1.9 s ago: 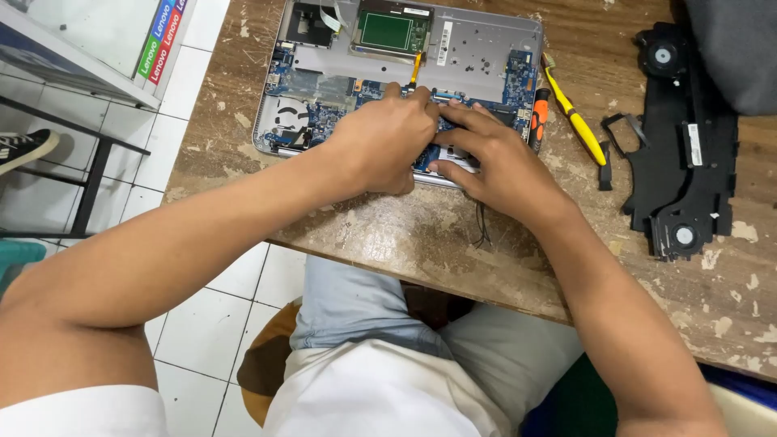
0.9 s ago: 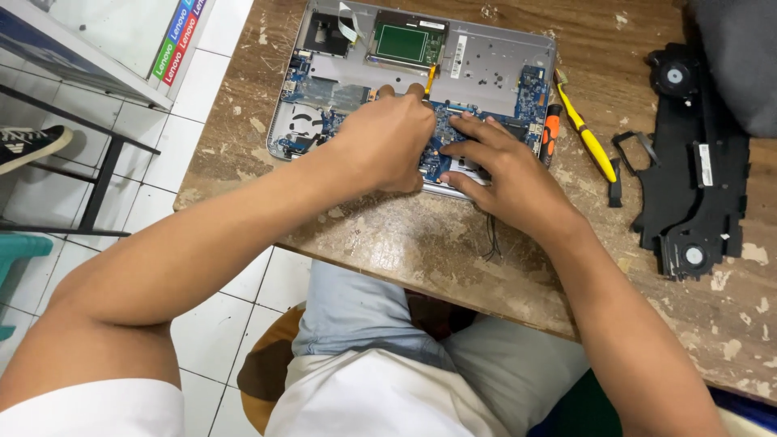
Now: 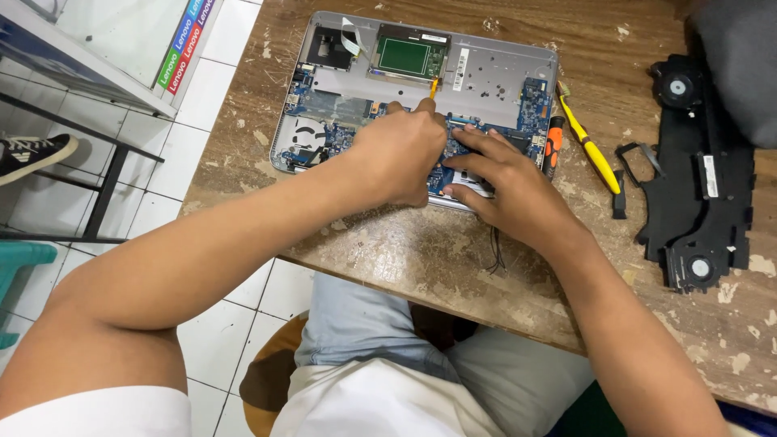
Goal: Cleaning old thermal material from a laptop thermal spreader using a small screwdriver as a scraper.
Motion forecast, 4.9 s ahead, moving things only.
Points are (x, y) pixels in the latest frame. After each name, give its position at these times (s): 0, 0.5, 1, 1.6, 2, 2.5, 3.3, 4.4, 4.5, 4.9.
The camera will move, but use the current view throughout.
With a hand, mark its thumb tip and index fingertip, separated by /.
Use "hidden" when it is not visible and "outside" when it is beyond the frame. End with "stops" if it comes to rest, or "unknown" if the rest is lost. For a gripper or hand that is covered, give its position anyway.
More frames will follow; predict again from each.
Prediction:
left hand: (415, 190)/(420, 139) (408, 197)/(421, 151) (415, 194)/(419, 156) (411, 173)/(412, 144) (411, 186)/(420, 153) (404, 167)/(419, 157) (409, 155)/(424, 153) (382, 86)/(394, 102) (381, 83)/(390, 104) (380, 85)/(390, 107)
right hand: (450, 190)/(445, 167) (446, 190)/(446, 167) (448, 190)/(446, 168) (447, 191)/(442, 161) (450, 181)/(446, 159) (454, 176)/(448, 155) (451, 172)/(446, 158) (439, 192)/(432, 204) (440, 193)/(434, 205) (435, 194)/(423, 197)

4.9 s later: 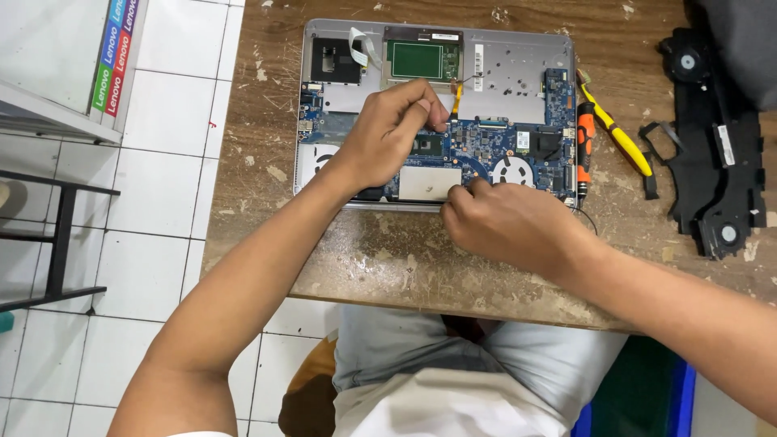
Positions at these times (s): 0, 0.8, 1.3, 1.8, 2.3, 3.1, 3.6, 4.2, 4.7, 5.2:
open laptop chassis with blue motherboard: (437, 117) (437, 117) (437, 117) (437, 117) (437, 117) (438, 104) (436, 85) stops
rectangular silver metal cover plate: (430, 183) (430, 183) (436, 180) (437, 183) (437, 186) (437, 161) (437, 145) (429, 156) stops
left hand: (424, 105)/(436, 127) (432, 116)/(440, 133) (448, 162)/(467, 146) (442, 199)/(482, 159) (446, 200)/(483, 166) (461, 190)/(470, 163) (456, 170)/(471, 125) (400, 156)/(414, 115) (395, 175)/(413, 121) (399, 177)/(417, 121)
right hand: (483, 206)/(469, 210) (476, 213)/(476, 227) (469, 213)/(473, 220) (467, 209)/(459, 203) (470, 204)/(468, 192) (471, 183)/(475, 177) (460, 161)/(461, 127) (430, 166)/(424, 131) stops

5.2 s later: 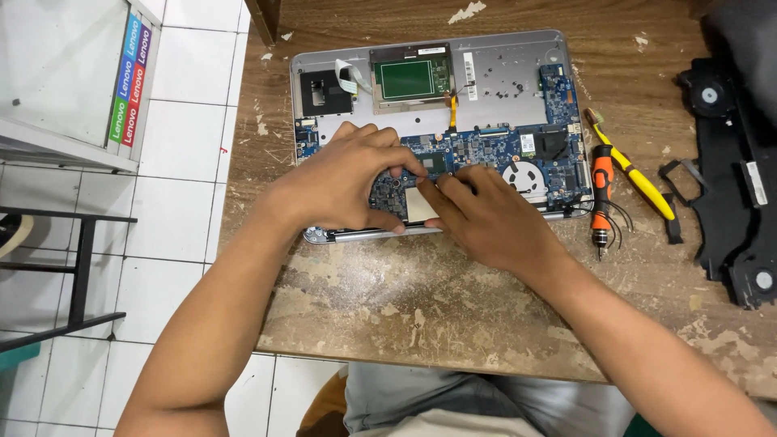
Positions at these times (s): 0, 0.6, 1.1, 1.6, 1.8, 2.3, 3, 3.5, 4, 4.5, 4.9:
rectangular silver metal cover plate: (427, 203) (425, 204) (424, 205) (427, 205) (423, 205) (420, 204) (473, 215) (529, 223) (556, 239) (584, 239) (573, 201)
yellow toothbrush: (630, 171) (630, 171) (630, 171) (630, 171) (630, 171) (630, 171) (630, 171) (630, 171) (630, 171) (620, 150) (639, 156)
left hand: (399, 238)/(416, 179) (399, 238)/(416, 178) (398, 237)/(415, 177) (396, 230)/(413, 182) (399, 198)/(409, 182) (401, 198)/(403, 190) (409, 203)/(410, 185) (460, 188)/(450, 173) (572, 255)/(583, 203) (596, 244)/(584, 252) (593, 207)/(575, 219)
right hand: (426, 221)/(421, 185) (423, 221)/(422, 187) (424, 223)/(422, 187) (422, 208)/(414, 186) (420, 195)/(423, 192) (426, 187)/(429, 194) (464, 211)/(469, 203) (513, 228)/(535, 235) (577, 237)/(612, 252) (635, 168)/(642, 153) (639, 164)/(640, 151)

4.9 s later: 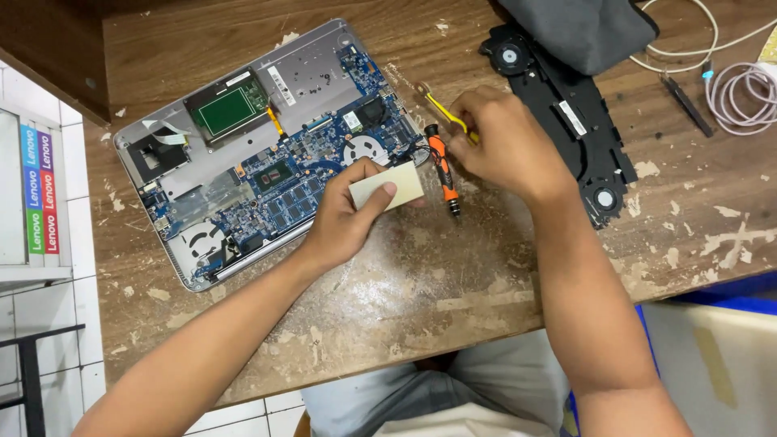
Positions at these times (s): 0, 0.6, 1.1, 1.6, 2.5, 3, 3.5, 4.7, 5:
yellow toothbrush: (464, 127) (454, 154) (458, 157) (458, 142) (451, 156) (446, 163) (444, 167) (441, 172) (447, 155)
left hand: (403, 188)/(396, 203) (383, 187)/(402, 169) (385, 185)/(408, 171) (384, 186)/(405, 182) (385, 188)/(405, 177) (402, 211)/(410, 199) (399, 206)/(404, 204) (385, 197)/(402, 202) (398, 208)/(400, 191)
right hand: (458, 136)/(456, 124) (421, 166)/(442, 175) (424, 172)/(446, 178) (431, 150)/(451, 157) (415, 166)/(434, 168) (413, 175)/(433, 181) (410, 170)/(437, 179) (395, 168)/(433, 190) (407, 156)/(445, 169)

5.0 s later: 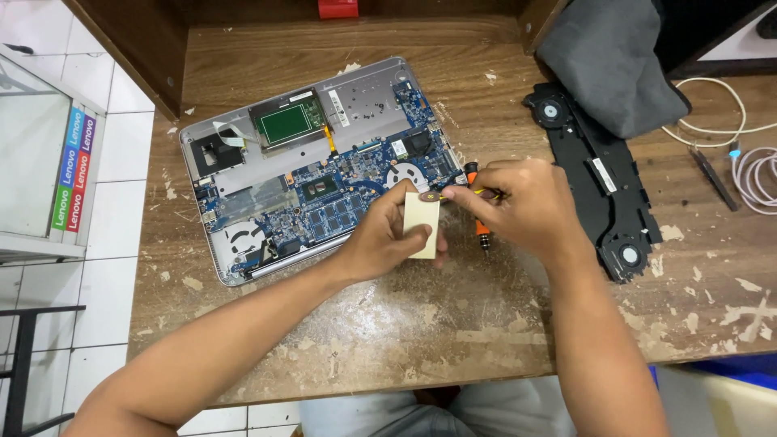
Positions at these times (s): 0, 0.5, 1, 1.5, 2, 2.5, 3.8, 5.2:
rectangular silver metal cover plate: (421, 225) (421, 222) (422, 226) (425, 227) (424, 227) (425, 227) (426, 209) (405, 198)
yellow toothbrush: (486, 192) (487, 194) (487, 195) (484, 190) (483, 188) (494, 198) (500, 177) (475, 204)
left hand: (437, 234)/(441, 218) (424, 229)/(444, 216) (425, 231)/(450, 220) (426, 234)/(454, 217) (426, 233)/(453, 221) (425, 233)/(453, 222) (430, 213)/(439, 227) (417, 205)/(428, 195)
right hand: (451, 187)/(484, 204) (451, 193)/(485, 212) (449, 195)/(480, 218) (446, 188)/(477, 201) (449, 182)/(480, 198) (451, 197)/(483, 213) (469, 170)/(497, 189) (439, 206)/(471, 219)

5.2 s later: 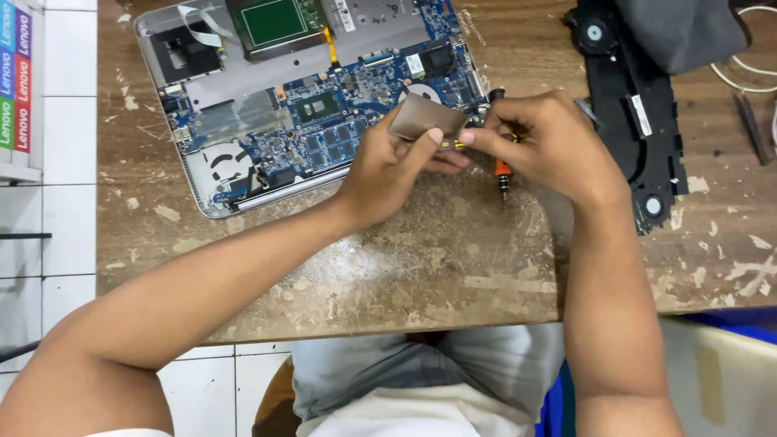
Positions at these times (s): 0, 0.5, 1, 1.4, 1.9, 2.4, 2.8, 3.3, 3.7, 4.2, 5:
rectangular silver metal cover plate: (427, 123) (445, 145) (438, 151) (433, 148) (455, 183) (429, 139) (443, 156) (442, 159) (444, 152) (436, 147) (430, 124)
yellow toothbrush: (507, 137) (510, 123) (512, 130) (518, 121) (528, 109) (542, 105) (513, 121) (505, 126) (511, 119) (511, 118) (492, 150)
left hand: (443, 132)/(454, 122) (457, 164)/(467, 179) (437, 164)/(471, 165) (437, 165)/(447, 188) (465, 208)/(449, 227) (444, 153)/(448, 181) (454, 178)/(451, 203) (454, 182)/(453, 203) (451, 178)/(450, 197) (453, 151)/(453, 176) (419, 114)/(444, 155)
right hand: (464, 137)/(499, 155) (466, 118)/(499, 129) (461, 130)/(500, 136) (469, 115)/(506, 126) (478, 92)/(518, 112) (498, 84)/(535, 113) (463, 110)/(504, 122) (449, 121)/(495, 129) (456, 108)/(507, 124) (461, 108)/(504, 120) (442, 164)/(495, 163)

